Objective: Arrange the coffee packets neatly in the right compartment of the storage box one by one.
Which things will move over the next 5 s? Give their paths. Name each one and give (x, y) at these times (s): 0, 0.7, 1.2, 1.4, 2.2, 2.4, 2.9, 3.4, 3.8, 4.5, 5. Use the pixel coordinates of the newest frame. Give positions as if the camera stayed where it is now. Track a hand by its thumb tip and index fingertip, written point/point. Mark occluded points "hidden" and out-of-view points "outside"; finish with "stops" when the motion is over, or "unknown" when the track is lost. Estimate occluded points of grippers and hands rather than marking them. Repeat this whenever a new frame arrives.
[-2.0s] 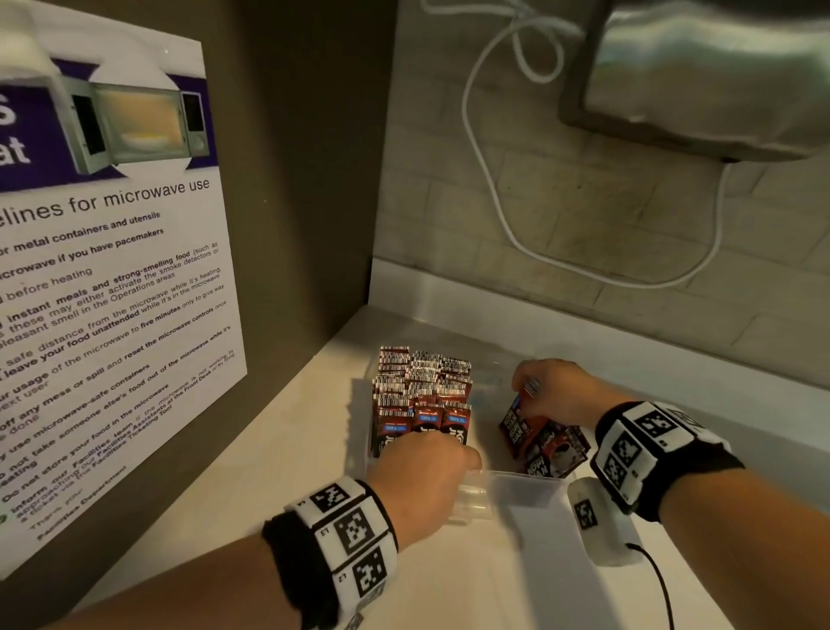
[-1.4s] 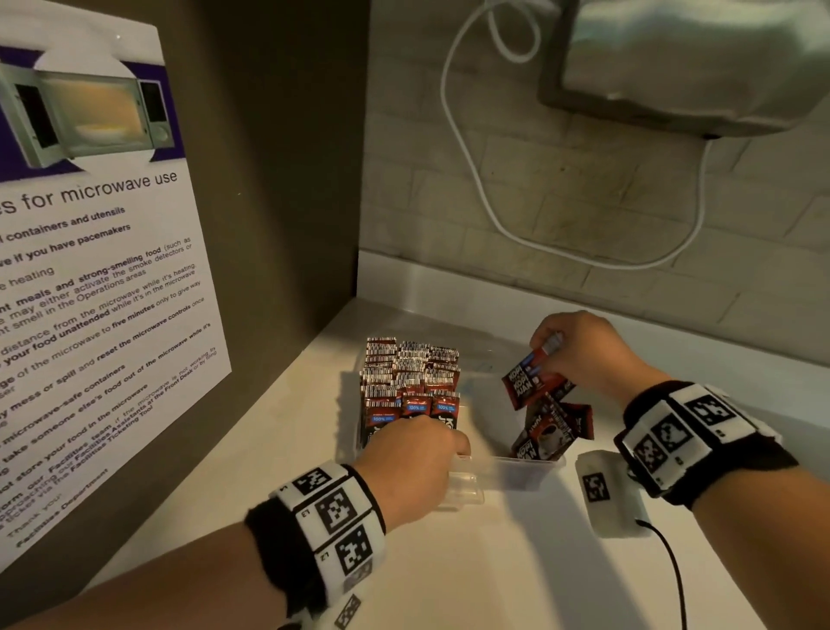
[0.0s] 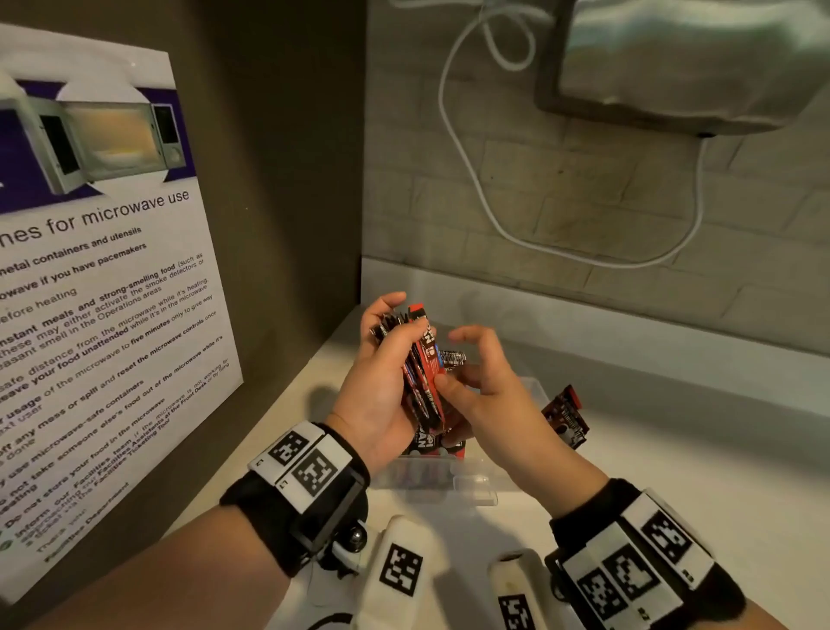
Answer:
bunch of red and black coffee packets: (419, 370) (425, 357) (412, 365) (409, 371) (385, 331) (399, 347) (403, 354) (325, 351) (341, 356) (342, 351) (394, 353)
Kopi Juan coffee packet: hidden hidden (441, 361) (460, 366) (467, 350) (494, 333) (512, 313) (479, 381) (485, 380) (483, 380) hidden
left hand: (425, 321)/(416, 292) (458, 338)/(437, 319) (450, 366)/(453, 354) (457, 357)/(462, 367) (433, 333)/(417, 307) (445, 346)/(432, 327) (449, 344)/(433, 331) (356, 323)/(353, 326) (374, 331)/(370, 338) (382, 325)/(369, 327) (428, 350)/(431, 341)
right hand: (435, 371)/(440, 344) (413, 411)/(440, 380) (453, 351)/(465, 307) (471, 344)/(474, 332) (498, 371)/(505, 366) (529, 323)/(535, 320) (502, 327)/(496, 316) (485, 388)/(484, 385) (484, 389)/(485, 389) (475, 379)/(487, 393) (440, 334)/(443, 349)

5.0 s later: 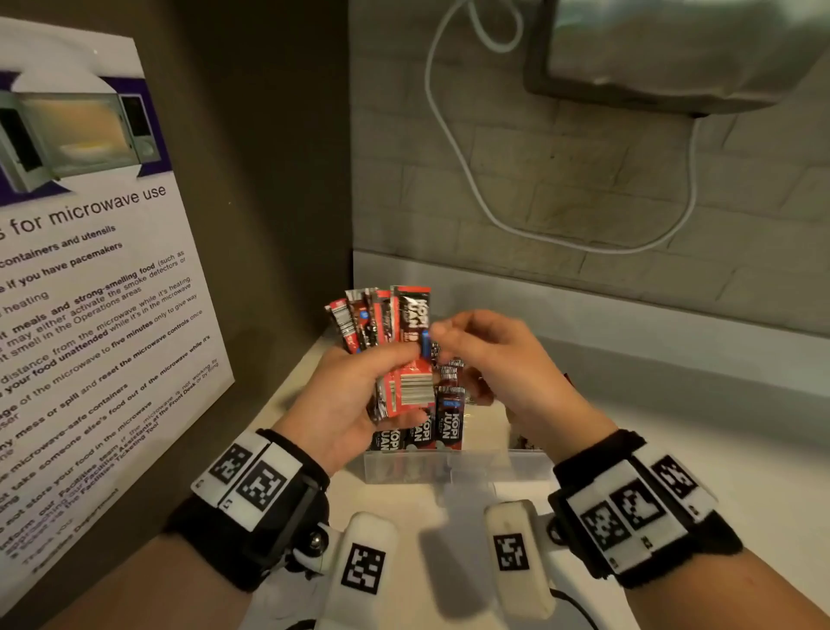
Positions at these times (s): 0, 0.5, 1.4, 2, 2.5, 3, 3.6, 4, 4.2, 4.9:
bunch of red and black coffee packets: (386, 348) (392, 357) (344, 365) (357, 368) (365, 374) (369, 378) (381, 377) (402, 382) (400, 382) (390, 365)
Kopi Juan coffee packet: (415, 346) (485, 323) (481, 371) (478, 367) (477, 368) (476, 368) (475, 376) stops
Kopi Juan coffee packet: hidden (403, 353) (353, 363) (369, 364) (377, 370) (384, 374) (407, 369) (449, 369) (471, 367) (475, 350)
Kopi Juan coffee packet: hidden hidden hidden hidden hidden hidden hidden (415, 386) (408, 380) (396, 364)
left hand: (420, 343)/(424, 335) (437, 361)/(433, 329) (377, 340)/(381, 349) (393, 341)/(396, 344) (408, 365)/(404, 351) (404, 361)/(408, 349) (416, 370)/(429, 363) (457, 378)/(454, 363) (443, 359)/(444, 369) (445, 356)/(439, 331)
right hand: (432, 326)/(436, 342) (465, 338)/(462, 308) (486, 383)/(484, 379) (482, 385)/(484, 383) (475, 387)/(479, 386) (466, 384)/(479, 389) (474, 343)/(505, 352) (444, 402)/(439, 367) (472, 374)/(471, 355) (461, 369)/(451, 328)

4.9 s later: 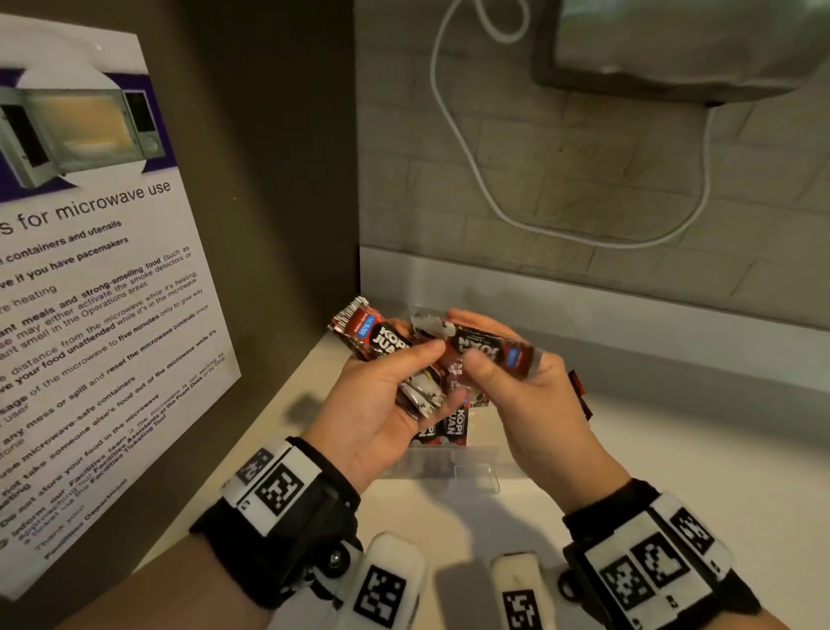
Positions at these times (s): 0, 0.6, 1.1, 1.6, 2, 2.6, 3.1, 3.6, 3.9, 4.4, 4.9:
bunch of red and black coffee packets: (393, 360) (378, 364) (373, 381) (378, 374) (376, 360) (402, 377) (354, 361) (360, 359) (358, 360) (358, 360) (386, 355)
Kopi Juan coffee packet: (477, 344) (496, 369) (483, 366) (483, 365) (480, 368) (480, 368) (480, 368) hidden hidden hidden hidden
Kopi Juan coffee packet: (398, 359) (382, 363) (381, 379) (388, 371) (409, 355) (465, 350) (500, 361) (485, 370) (484, 371) (479, 379) hidden
Kopi Juan coffee packet: hidden hidden hidden hidden (377, 354) (407, 374) (359, 360) (377, 356) (375, 355) (375, 359) (445, 347)
left hand: (447, 350)/(442, 326) (427, 353)/(405, 344) (397, 337)/(405, 360) (396, 352)/(416, 355) (409, 343)/(419, 350) (455, 385)/(446, 362) (364, 331)/(378, 342) (377, 336)/(374, 341) (374, 337)/(373, 343) (382, 344)/(382, 343) (423, 334)/(420, 340)
right hand: (463, 364)/(454, 323) (499, 383)/(492, 369) (485, 381)/(488, 378) (477, 380)/(491, 378) (494, 331)/(513, 325) (465, 345)/(470, 349) (507, 375)/(503, 366) (484, 389)/(487, 387) (480, 386)/(488, 383) (489, 348)/(517, 336) (441, 364)/(446, 359)

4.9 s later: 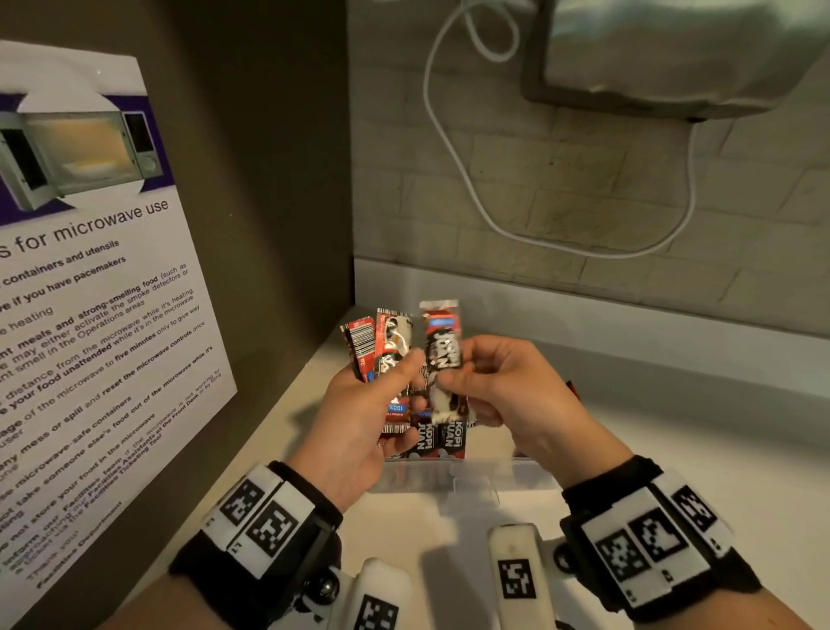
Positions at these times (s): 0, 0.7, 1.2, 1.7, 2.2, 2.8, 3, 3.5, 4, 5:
bunch of red and black coffee packets: (385, 369) (366, 378) (373, 380) (370, 378) (372, 372) (406, 375) (403, 382) (399, 363) (358, 379) (375, 386)
Kopi Juan coffee packet: (444, 360) (478, 394) (478, 389) (480, 387) (477, 387) hidden hidden hidden hidden hidden
Kopi Juan coffee packet: (394, 369) (388, 375) (398, 378) (395, 378) (396, 370) (466, 373) (488, 351) (472, 427) (479, 401) (479, 397)
Kopi Juan coffee packet: hidden hidden hidden hidden hidden (411, 373) (415, 380) (407, 365) (360, 378) (382, 385)
left hand: (422, 347)/(419, 353) (393, 362)/(389, 361) (399, 370)/(398, 364) (396, 371)/(394, 364) (394, 373)/(392, 360) (453, 381)/(436, 362) (458, 394)/(450, 377) (445, 381)/(433, 360) (384, 392)/(389, 368) (398, 384)/(405, 365)
right hand: (439, 378)/(445, 373) (488, 405)/(487, 401) (485, 403)/(483, 403) (484, 400)/(483, 397) (482, 389)/(503, 377) (452, 373)/(458, 378) (464, 362)/(469, 356) (458, 418)/(461, 409) (485, 406)/(481, 399) (474, 395)/(498, 372)

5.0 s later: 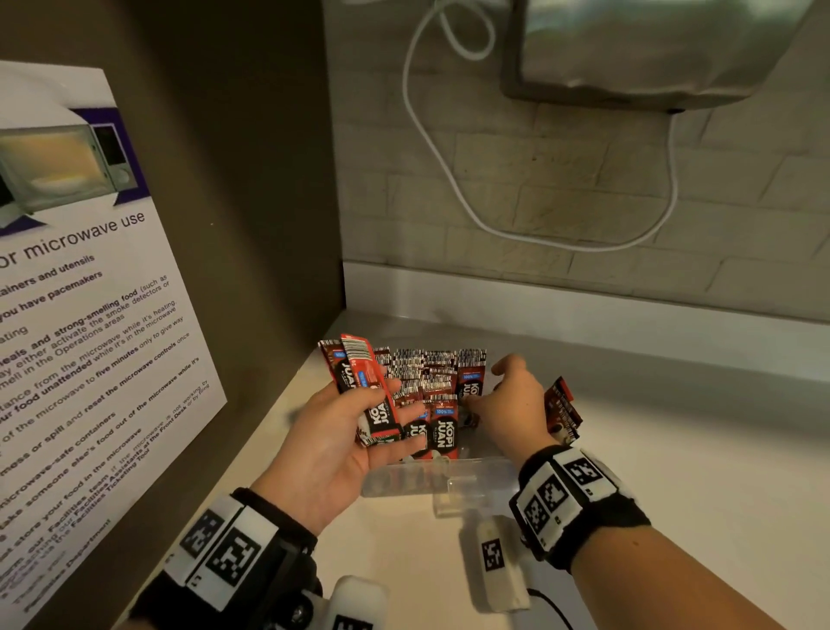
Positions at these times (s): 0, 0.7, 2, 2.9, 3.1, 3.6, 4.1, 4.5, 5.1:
bunch of red and black coffee packets: (364, 390) (354, 375) (364, 388) (372, 391) (374, 390) hidden hidden hidden hidden
Kopi Juan coffee packet: (371, 388) (459, 365) (473, 393) (471, 392) (471, 392) hidden hidden hidden hidden
Kopi Juan coffee packet: (348, 386) (353, 372) (374, 388) (381, 391) (384, 390) (445, 360) (476, 403) stops
Kopi Juan coffee packet: hidden hidden (338, 371) (347, 372) (348, 371) (376, 398) (360, 397) (362, 399) (368, 401)
left hand: (387, 387)/(394, 368) (395, 357)/(403, 358) (377, 359)/(388, 365) (385, 363)/(399, 368) (387, 363)/(400, 367) (428, 382)/(423, 387) (370, 369)/(385, 379) (373, 371)/(387, 384) (381, 372)/(396, 382)
right hand: (466, 394)/(490, 370) (441, 377)/(448, 359) (473, 406)/(476, 402) (465, 380)/(494, 370) (463, 376)/(496, 368) (457, 346)/(450, 347) (485, 410)/(480, 403) (485, 407)/(479, 403) (477, 406)/(486, 399)

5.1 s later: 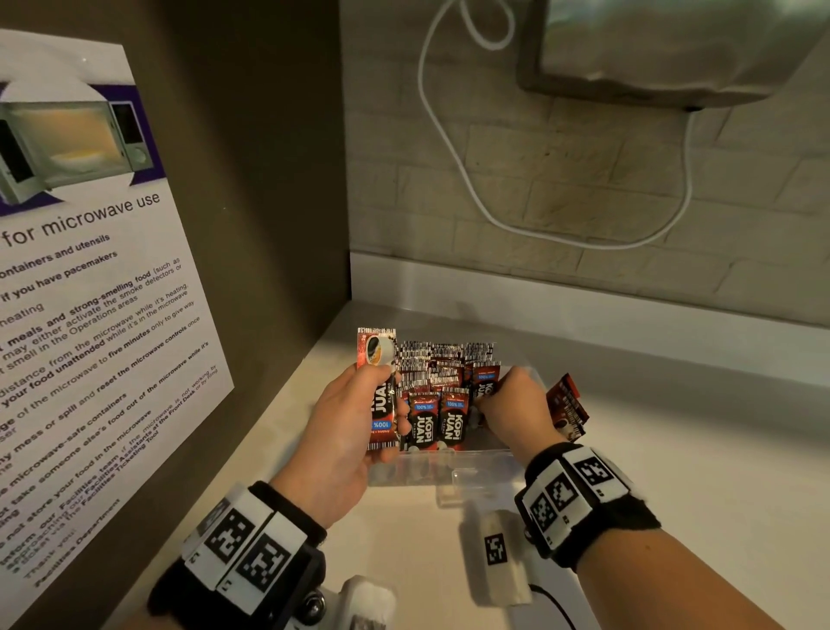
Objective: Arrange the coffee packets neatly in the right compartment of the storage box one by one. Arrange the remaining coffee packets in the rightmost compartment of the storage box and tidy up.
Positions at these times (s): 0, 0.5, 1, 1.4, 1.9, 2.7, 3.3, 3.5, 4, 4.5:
bunch of red and black coffee packets: (565, 408) (565, 408) (565, 408) (565, 408) (565, 408) (565, 408) (538, 427) (542, 426) (550, 319) (414, 389)
Kopi Juan coffee packet: (380, 390) (380, 392) (449, 421) (492, 391) (484, 400) (481, 400) (481, 400) (481, 400) (481, 400) hidden
left hand: (391, 362)/(406, 372) (391, 374)/(407, 379) (444, 437)/(447, 389) (457, 449)/(471, 422) (413, 449)/(445, 448) (424, 450)/(448, 448) (440, 451)/(451, 444) (445, 448)/(457, 426) (535, 428)/(466, 306) (420, 333)/(403, 319)
right hand: (482, 400)/(491, 393) (476, 391)/(505, 374) (451, 418)/(438, 408) (509, 389)/(500, 387) (500, 400)/(493, 403) (515, 357)/(545, 331) (531, 422)/(540, 409) (544, 413)/(547, 407) (554, 326)/(564, 291) (424, 377)/(450, 393)

